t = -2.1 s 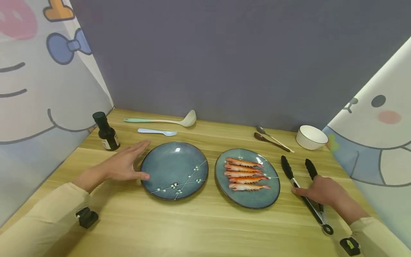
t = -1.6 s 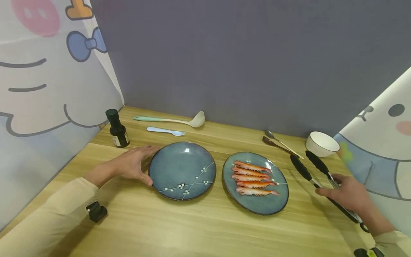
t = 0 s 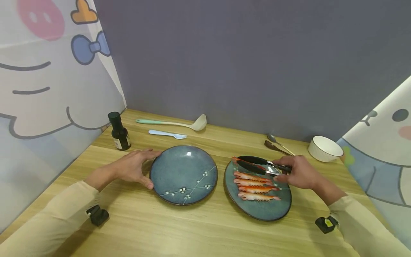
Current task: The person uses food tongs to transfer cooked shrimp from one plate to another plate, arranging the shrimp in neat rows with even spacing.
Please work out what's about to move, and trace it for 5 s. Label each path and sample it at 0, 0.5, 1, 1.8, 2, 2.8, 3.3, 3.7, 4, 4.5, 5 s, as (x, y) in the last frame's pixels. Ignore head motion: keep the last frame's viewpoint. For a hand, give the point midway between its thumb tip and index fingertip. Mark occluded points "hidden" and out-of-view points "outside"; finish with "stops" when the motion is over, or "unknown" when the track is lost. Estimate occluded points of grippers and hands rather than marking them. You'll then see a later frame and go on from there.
black and steel food tongs: (272, 168) (222, 155) (207, 157) (273, 172) (281, 178) (279, 178) (263, 168) (227, 169) (216, 170) (221, 166) (272, 176)
orange and white shrimp: (250, 163) (202, 154) (187, 161) stops
orange and white shrimp: (253, 177) (253, 177) (253, 177) (253, 177) (253, 177) (255, 173) (239, 163) (204, 165) (194, 167) (189, 171) (189, 171)
right hand: (275, 173) (225, 158) (207, 159) (275, 176) (284, 182) (283, 183) (264, 175) (228, 173) (215, 173) (224, 170) (276, 182)

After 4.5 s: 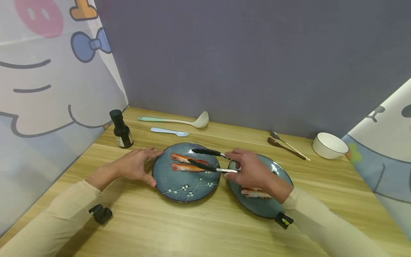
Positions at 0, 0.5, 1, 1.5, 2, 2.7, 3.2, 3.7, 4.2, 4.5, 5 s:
black and steel food tongs: (223, 163) (275, 174) (283, 180) (285, 180) (280, 178) (230, 170) (215, 171) (222, 169) (266, 173) (288, 184) (289, 186)
orange and white shrimp: (255, 181) (255, 181) (258, 179) (259, 176) (256, 171) (205, 167) (193, 171) (191, 176) stops
right hand: (226, 167) (279, 179) (288, 185) (289, 185) (285, 184) (232, 174) (217, 175) (225, 173) (270, 179) (293, 189) (296, 192)

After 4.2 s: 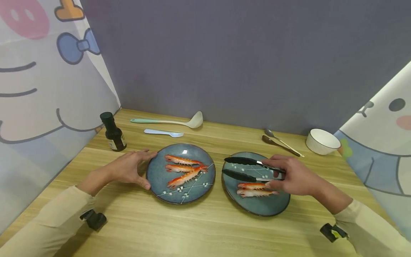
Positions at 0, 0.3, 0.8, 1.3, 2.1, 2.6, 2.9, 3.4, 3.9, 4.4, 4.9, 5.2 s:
black and steel food tongs: (261, 171) (283, 181) (284, 184) (281, 184) (221, 174) (213, 174) (215, 176) (234, 173) (282, 189) (285, 197) (283, 192) (262, 180)
red-orange shrimp: (256, 186) (256, 186) (257, 181) (254, 179) (192, 180) (187, 181) stops
pale orange and white shrimp: (256, 193) (256, 193) (256, 193) (256, 193) (256, 193) (256, 193) (256, 193) (256, 193) (256, 193) (257, 193) (255, 186) (233, 178)
right hand: (265, 177) (289, 187) (291, 189) (286, 189) (227, 178) (215, 178) (217, 179) (239, 176) (287, 196) (291, 205) (289, 200) (267, 186)

